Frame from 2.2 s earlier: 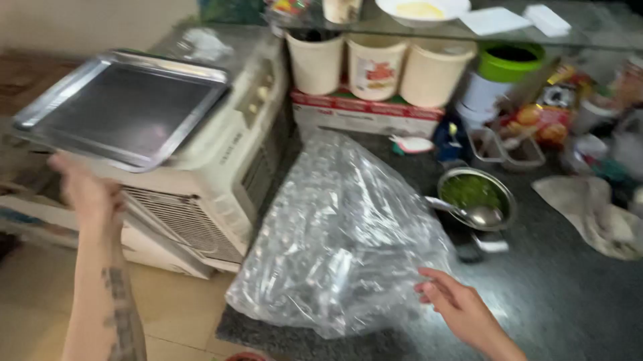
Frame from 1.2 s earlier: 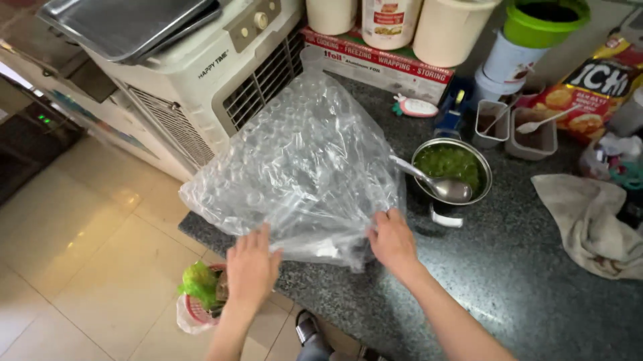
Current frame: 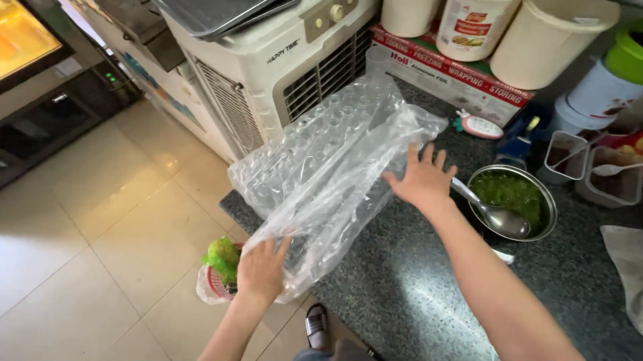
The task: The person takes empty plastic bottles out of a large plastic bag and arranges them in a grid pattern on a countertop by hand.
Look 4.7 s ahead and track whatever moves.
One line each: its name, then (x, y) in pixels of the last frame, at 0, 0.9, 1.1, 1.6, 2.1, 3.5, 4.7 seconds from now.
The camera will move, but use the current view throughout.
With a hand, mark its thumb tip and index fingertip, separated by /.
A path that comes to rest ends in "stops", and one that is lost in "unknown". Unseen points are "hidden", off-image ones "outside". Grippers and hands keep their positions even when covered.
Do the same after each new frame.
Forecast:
large clear plastic bag of bottles: (327, 180) (335, 171) (335, 172) (335, 168) (334, 166) (350, 176) (350, 176)
empty clear plastic bottle: hidden hidden hidden hidden hidden (610, 265) (557, 248)
empty clear plastic bottle: hidden hidden hidden hidden hidden (604, 284) (584, 263)
left hand: (278, 280)/(289, 237) (299, 253)/(286, 218) (284, 252)/(286, 214) (299, 219)/(296, 184) (314, 181)/(319, 158) (627, 268)/outside (574, 233)/(604, 223)
right hand: (385, 174)/(413, 147) (359, 206)/(364, 215) (377, 195)/(377, 203) (320, 212)/(312, 203) (337, 232)/(328, 205) (594, 290)/(626, 273) (591, 285)/outside

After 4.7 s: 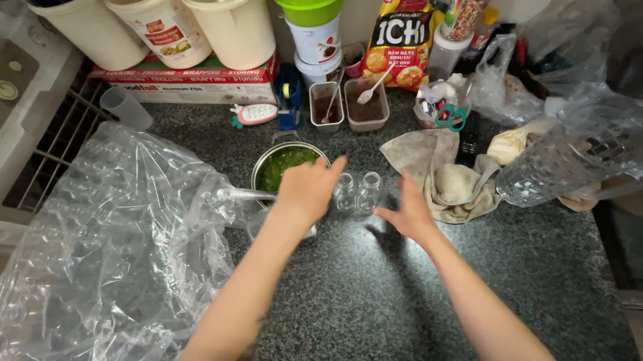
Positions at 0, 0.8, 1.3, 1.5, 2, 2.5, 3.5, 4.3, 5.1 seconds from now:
large clear plastic bag of bottles: (116, 251) (116, 251) (116, 251) (116, 251) (125, 262) (121, 243) (138, 239) (122, 250) (101, 260)
empty clear plastic bottle: (276, 223) (411, 206) (389, 196) stops
left hand: (324, 186)/(341, 163) (366, 245)/(361, 208) (302, 281)/(294, 244) (261, 287)/(255, 263) (212, 315)/(211, 316) (150, 284)/(153, 278) (174, 243)/(177, 243) (127, 260)/(131, 272) (156, 259)/(145, 258)
right hand: (375, 211)/(403, 169) (404, 220)/(415, 192) (382, 219)/(388, 186) (388, 225)/(411, 196) (159, 341)/(155, 339) (167, 259)/(190, 245) (181, 254)/(194, 238) (163, 237)/(182, 188) (128, 237)/(115, 202)

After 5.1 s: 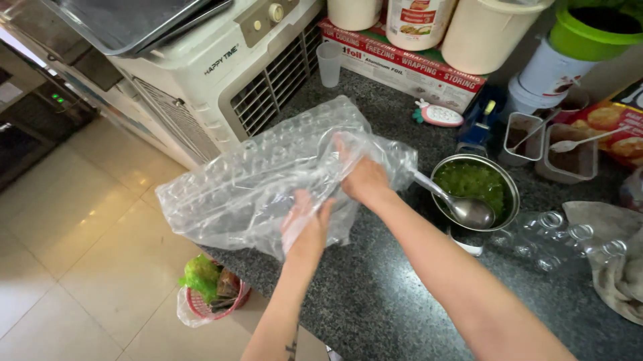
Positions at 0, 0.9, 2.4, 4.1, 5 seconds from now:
large clear plastic bag of bottles: (281, 180) (279, 189) (293, 205) (256, 188) (256, 188)
empty clear plastic bottle: hidden hidden (383, 260) (594, 264) (611, 270)
empty clear plastic bottle: hidden hidden (354, 261) (361, 320) (513, 320)
stained beige cloth: (613, 256) (613, 256) (613, 256) (613, 256) (626, 242)
left hand: (328, 203)/(312, 197) (284, 192)/(281, 197) (361, 238)/(364, 243) (354, 307)/(354, 325) (482, 348)/(476, 322)
right hand: (341, 175)/(339, 140) (349, 197)/(341, 182) (369, 277)/(375, 237) (605, 288)/(636, 271) (612, 253)/(635, 242)

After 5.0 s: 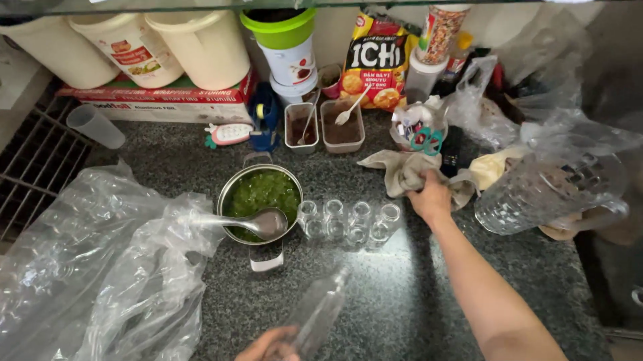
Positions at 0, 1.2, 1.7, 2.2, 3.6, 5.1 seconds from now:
large clear plastic bag of bottles: (100, 276) (100, 276) (100, 276) (141, 266) (113, 270) (75, 294)
empty clear plastic bottle: (320, 311) (409, 219) stops
empty clear plastic bottle: hidden hidden hidden hidden (52, 322) (341, 276)
left hand: (304, 354)/(300, 326) (342, 317)/(337, 294) (223, 331)/(224, 315) (119, 343)/(110, 322) (6, 304)/outside (303, 296)/(304, 248)
right hand: (407, 192)/(420, 174) (401, 233)/(414, 207) (392, 253)/(405, 251) (145, 308)/(136, 288) (84, 333)/(88, 287) (342, 287)/(360, 257)

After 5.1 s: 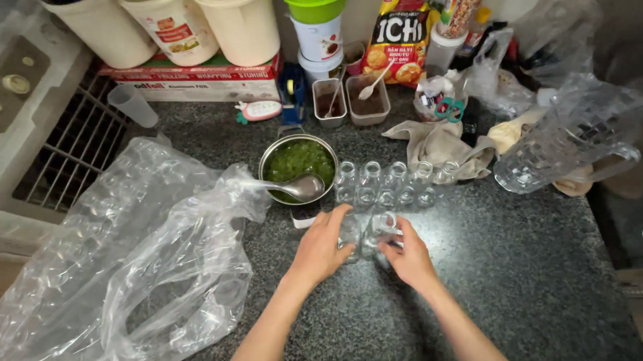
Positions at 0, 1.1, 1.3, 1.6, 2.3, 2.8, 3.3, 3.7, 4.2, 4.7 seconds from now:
large clear plastic bag of bottles: (131, 261) (131, 261) (131, 261) (131, 261) (133, 234) (134, 237) (128, 251) (142, 251) stops
empty clear plastic bottle: (349, 237) (344, 202) stops
empty clear plastic bottle: (380, 234) (369, 205) stops
empty clear plastic bottle: hidden hidden hidden hidden hidden hidden (139, 261) (277, 271) (397, 211) (390, 201)
empty clear plastic bottle: hidden hidden hidden hidden hidden hidden hidden hidden (271, 310) (314, 308)
left hand: (349, 249)/(349, 206) (343, 218)/(331, 186) (304, 230)/(289, 209) (185, 287)/(187, 279) (125, 231)/(107, 209) (139, 225)/(144, 204) (89, 281)/(91, 246) (171, 287)/(161, 267) (279, 276)/(276, 251) (319, 274)/(318, 248)
right hand: (378, 247)/(392, 219) (368, 223)/(388, 206) (374, 232)/(385, 226) (237, 278)/(230, 278) (118, 205)/(118, 202) (98, 193)/(115, 195) (155, 285)/(147, 242) (277, 291)/(285, 248) (394, 220)/(414, 197) (388, 215)/(405, 196)

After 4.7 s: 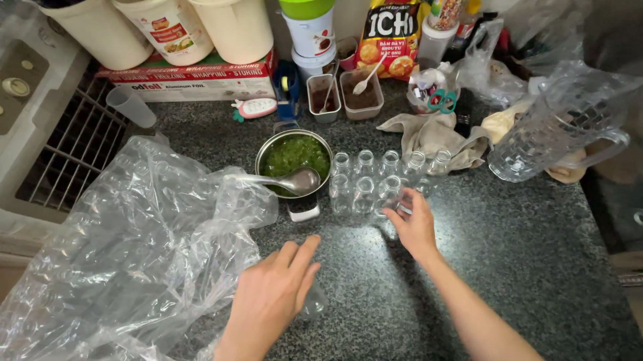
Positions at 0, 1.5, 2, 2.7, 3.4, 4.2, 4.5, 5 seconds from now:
large clear plastic bag of bottles: (131, 256) (131, 256) (131, 256) (131, 256) (150, 260) (154, 233) (160, 234) (167, 237)
empty clear plastic bottle: (309, 299) (413, 194) (414, 195) (414, 195) (414, 195) (414, 195) (414, 195) hidden
empty clear plastic bottle: hidden (364, 270) (442, 245) (440, 193) (426, 199) hidden hidden hidden
left hand: (316, 266)/(314, 241) (375, 244)/(370, 213) (446, 239)/(442, 199) (356, 251)/(351, 218) (215, 301)/(218, 301) (177, 183)/(156, 155) (190, 178)/(167, 159) (187, 186)/(172, 170)
right hand: (385, 211)/(401, 191) (413, 214)/(427, 199) (416, 262)/(428, 239) (431, 209)/(444, 189) (227, 304)/(218, 303) (166, 176)/(171, 151) (166, 169)/(170, 144) (177, 168)/(179, 160)

